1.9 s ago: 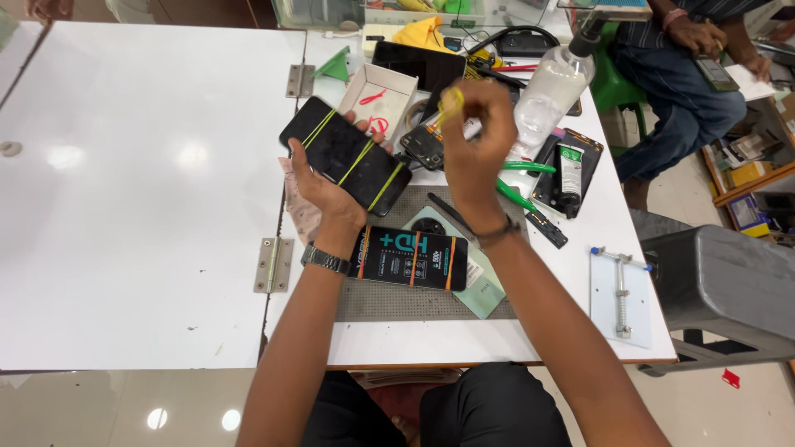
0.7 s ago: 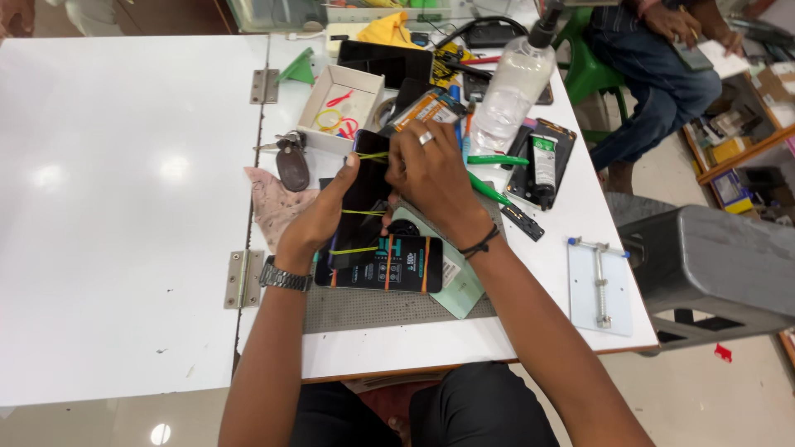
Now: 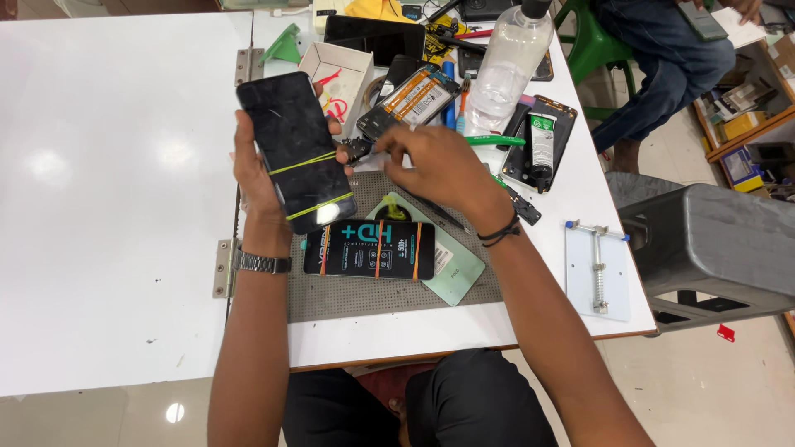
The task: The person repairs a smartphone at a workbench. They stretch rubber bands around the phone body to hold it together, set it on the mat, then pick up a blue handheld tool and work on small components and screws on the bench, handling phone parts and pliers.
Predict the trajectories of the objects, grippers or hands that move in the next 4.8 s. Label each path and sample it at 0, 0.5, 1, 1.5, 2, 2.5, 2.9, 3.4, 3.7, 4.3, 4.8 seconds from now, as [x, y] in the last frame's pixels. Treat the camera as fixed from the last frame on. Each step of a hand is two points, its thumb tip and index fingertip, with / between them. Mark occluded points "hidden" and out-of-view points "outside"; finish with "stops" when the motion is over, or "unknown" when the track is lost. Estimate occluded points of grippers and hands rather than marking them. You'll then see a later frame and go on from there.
black smartphone with purple edge: [296, 149] [334, 165] [350, 183] [369, 177] [373, 179] [373, 189] [353, 184] [344, 176] [345, 173] [321, 151] [318, 149]
yellow rubber band: [303, 163] [326, 183] [352, 155] [378, 128] [375, 131] [378, 139] [347, 153] [344, 140] [357, 130] [387, 210] [387, 210]
yellow rubber band: [319, 206] [339, 222] [342, 234] [351, 234] [361, 233] [356, 242] [342, 241] [336, 230] [332, 230] [336, 201] [324, 206]
left hand: [237, 113]/[317, 92] [300, 127]/[347, 125] [358, 162]/[371, 165] [391, 192]/[397, 180] [395, 187]/[395, 197] [397, 205]/[389, 212] [381, 177]/[381, 193] [333, 126]/[373, 169] [337, 133]/[376, 155] [293, 108]/[341, 126] [284, 109]/[334, 122]
right hand: [387, 165]/[387, 157] [344, 192]/[346, 184] [360, 154]/[370, 150] [398, 126]/[404, 125] [394, 130]/[401, 127] [402, 125]/[401, 134] [377, 136]/[382, 129] [368, 156]/[375, 152] [393, 134]/[399, 129] [405, 174]/[407, 165] [343, 207]/[347, 198]

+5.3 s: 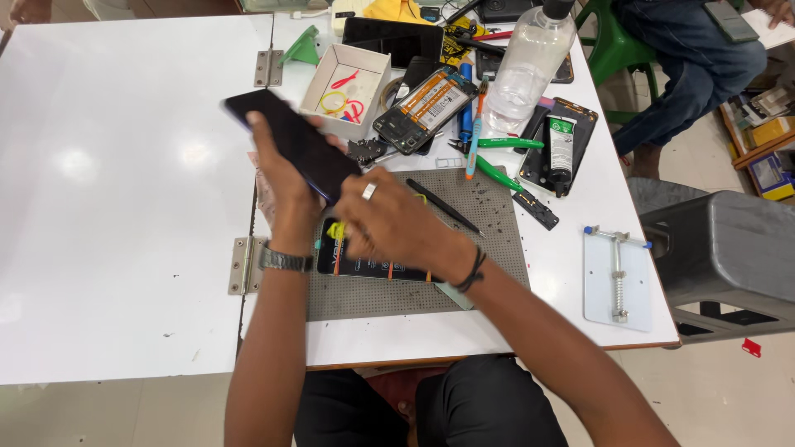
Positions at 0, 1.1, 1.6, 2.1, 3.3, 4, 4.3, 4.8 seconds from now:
black smartphone with purple edge: [296, 147] [338, 23] [354, 71] [345, 37] [412, 90] [388, 114] stops
yellow rubber band: [333, 102] [333, 102] [333, 102] [333, 102] [333, 102] [333, 102] [333, 102] [317, 101]
yellow rubber band: [335, 231] [370, 198] stops
left hand: [250, 112]/[298, 108] outside [377, 18]/outside outside [339, 98]/[330, 87] [345, 59]/[327, 64] [338, 52]/[329, 49] [341, 107]/[348, 97]
right hand: [352, 225]/[347, 221] [391, 168]/[393, 166] [383, 175]/[387, 175] [387, 156]/[387, 145] [404, 119]/[400, 119] [387, 137]/[385, 139] stops

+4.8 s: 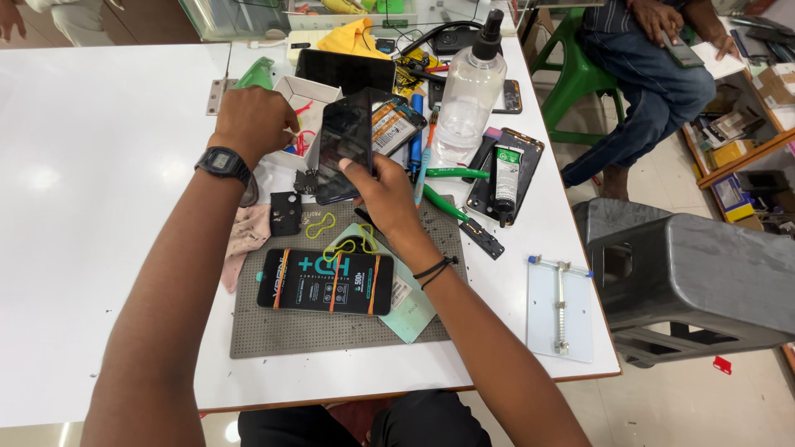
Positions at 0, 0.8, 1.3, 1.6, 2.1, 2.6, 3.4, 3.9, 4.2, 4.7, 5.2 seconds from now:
black smartphone with purple edge: [344, 147] [318, 159] [310, 138] [310, 135] stops
yellow rubber band: [270, 128] [238, 131] [270, 154] [263, 156] [301, 198] [334, 176] [361, 163] [337, 188] [336, 197] [328, 195] [315, 188]
yellow rubber band: [320, 225] [320, 225] [320, 225] [320, 225] [320, 225] [320, 225] [331, 226] [323, 190] [326, 197] [326, 199] [313, 189]
left hand: [299, 135]/[305, 125] [221, 117]/[231, 122] [269, 166]/[269, 163] [260, 170]/[258, 171] [291, 199]/[284, 200] [296, 193]/[295, 189] [334, 224]/[334, 218] [324, 197]/[319, 190] [330, 207]/[329, 200] [322, 199]/[329, 207] [299, 194]/[306, 211]
right hand: [345, 163]/[343, 171] [315, 184]/[321, 187] [325, 170]/[318, 163] [314, 178]/[321, 159] [309, 199]/[307, 186] [352, 180]/[341, 182] [343, 173]/[344, 140] [324, 208]/[324, 173] [328, 210]/[333, 193] [322, 207]/[337, 200] [314, 212]/[316, 167]

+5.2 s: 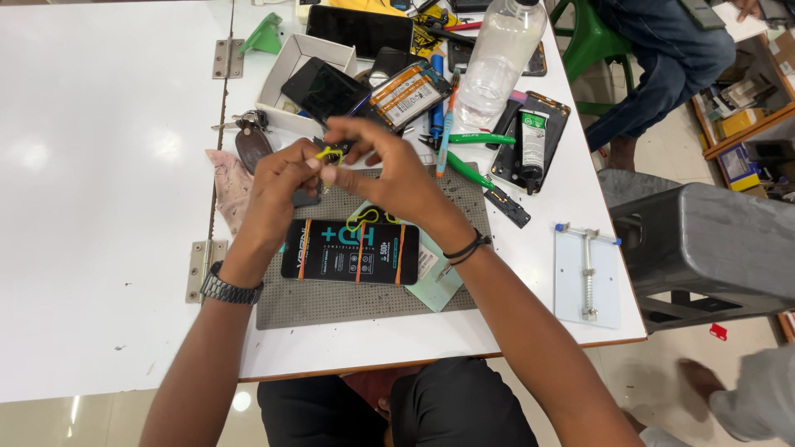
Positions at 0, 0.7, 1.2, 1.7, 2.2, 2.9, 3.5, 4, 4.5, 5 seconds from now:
phone with HD+ screen protector and orange bands: [350, 252] [350, 252] [350, 252] [350, 252] [353, 238] [364, 242] [376, 260] [376, 282] [379, 298] [379, 339]
yellow rubber band: [330, 153] [366, 134] [344, 165] [383, 164] [398, 220] [401, 229] [442, 255] [435, 285] [446, 294] [452, 337]
yellow rubber band: [328, 154] [365, 137] [342, 168] [382, 169] [397, 224] [399, 233] [441, 260] [435, 289] [445, 298] [451, 341]
left hand: [311, 161]/[318, 179] [317, 152]/[318, 185] [332, 181]/[353, 199] [337, 263]/[323, 244] [419, 315]/[378, 280] [420, 308]/[386, 277] [326, 217]/[335, 190] [356, 224]/[347, 232] [299, 251]/[341, 222] [358, 295]/[350, 271]
right hand: [329, 178]/[330, 130] [423, 141]/[404, 114] [329, 195]/[331, 130] [364, 179]/[350, 144] [382, 242]/[402, 212] [388, 245]/[412, 232] [419, 267]/[422, 257] [414, 299]/[427, 282] [425, 304]/[422, 292] [426, 354]/[422, 327]

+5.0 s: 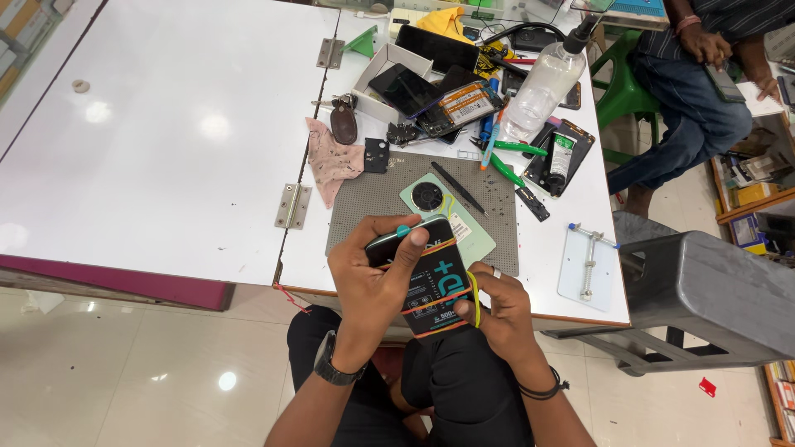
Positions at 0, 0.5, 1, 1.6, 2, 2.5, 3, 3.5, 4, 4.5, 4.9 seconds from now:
phone with HD+ screen protector and orange bands: [426, 278] [416, 254] [434, 284] [402, 258] [400, 260] [390, 262] [377, 264] [405, 287] [372, 298] [336, 281] [340, 287]
yellow rubber band: [476, 298] [460, 290] [469, 258] [421, 264] [414, 257] [400, 258] [376, 260] [404, 284] [356, 298] [322, 285] [327, 291]
yellow rubber band: [447, 207] [447, 207] [447, 207] [447, 207] [447, 207] [447, 207] [447, 207] [447, 207] [445, 217] [443, 224] [441, 229]
yellow rubber band: [476, 299] [460, 291] [469, 259] [421, 264] [414, 257] [400, 258] [376, 260] [404, 284] [356, 298] [322, 285] [327, 291]
left hand: [424, 233]/[415, 221] [429, 261]/[427, 259] [438, 301]/[426, 288] [414, 272]/[410, 265] [416, 277]/[412, 267] [401, 276]/[399, 266] [364, 268]/[373, 254] [386, 307]/[377, 276] [373, 300]/[374, 291] [337, 283]/[335, 269] [341, 289]/[339, 278]
right hand: [453, 306]/[452, 288] [437, 289]/[450, 284] [441, 287]/[462, 242] [421, 325]/[426, 268] [428, 286]/[432, 276] [491, 291]/[480, 273] [440, 313]/[456, 301] [482, 289]/[512, 269] [411, 216]/[406, 189] [438, 227]/[441, 213] [443, 232]/[442, 219]

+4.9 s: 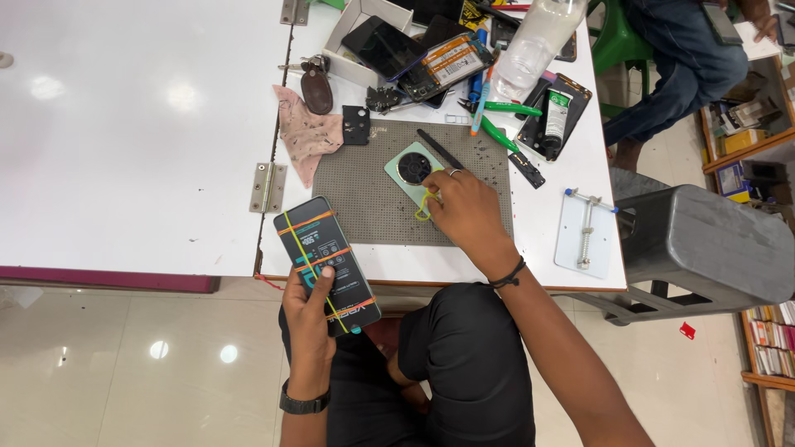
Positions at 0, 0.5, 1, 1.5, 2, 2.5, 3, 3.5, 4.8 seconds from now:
phone with HD+ screen protector and orange bands: [327, 266] [342, 286] [376, 302] [335, 310] [344, 316] [425, 313] [426, 302] [390, 272] [436, 295]
yellow rubber band: [314, 271] [324, 280] [360, 291] [337, 277] [353, 284] [406, 300] [417, 290] [373, 269] [437, 319]
yellow rubber band: [430, 199] [406, 234] [413, 253] [411, 269] [423, 312] [500, 292] [453, 276] [410, 265] [438, 274]
yellow rubber band: [424, 211] [402, 249] [410, 259] [411, 273] [422, 316] [501, 296] [453, 279] [410, 268] [439, 274]
yellow rubber band: [314, 271] [324, 280] [360, 291] [337, 277] [353, 284] [406, 300] [417, 290] [373, 269] [437, 319]
left hand: [328, 268]/[326, 256] [343, 303]/[351, 249] [379, 328]/[390, 294] [324, 343]/[343, 300] [338, 341]/[359, 308] [429, 335]/[442, 284] [428, 321]/[412, 303] [396, 280]/[392, 268] [417, 292]/[425, 292]
right hand: [432, 201]/[430, 187] [415, 231]/[414, 214] [429, 257]/[428, 237] [437, 262]/[433, 263] [483, 332]/[473, 344] [491, 346]/[471, 237] [428, 290]/[443, 272] [406, 316]/[404, 281] [534, 264]/[458, 257]

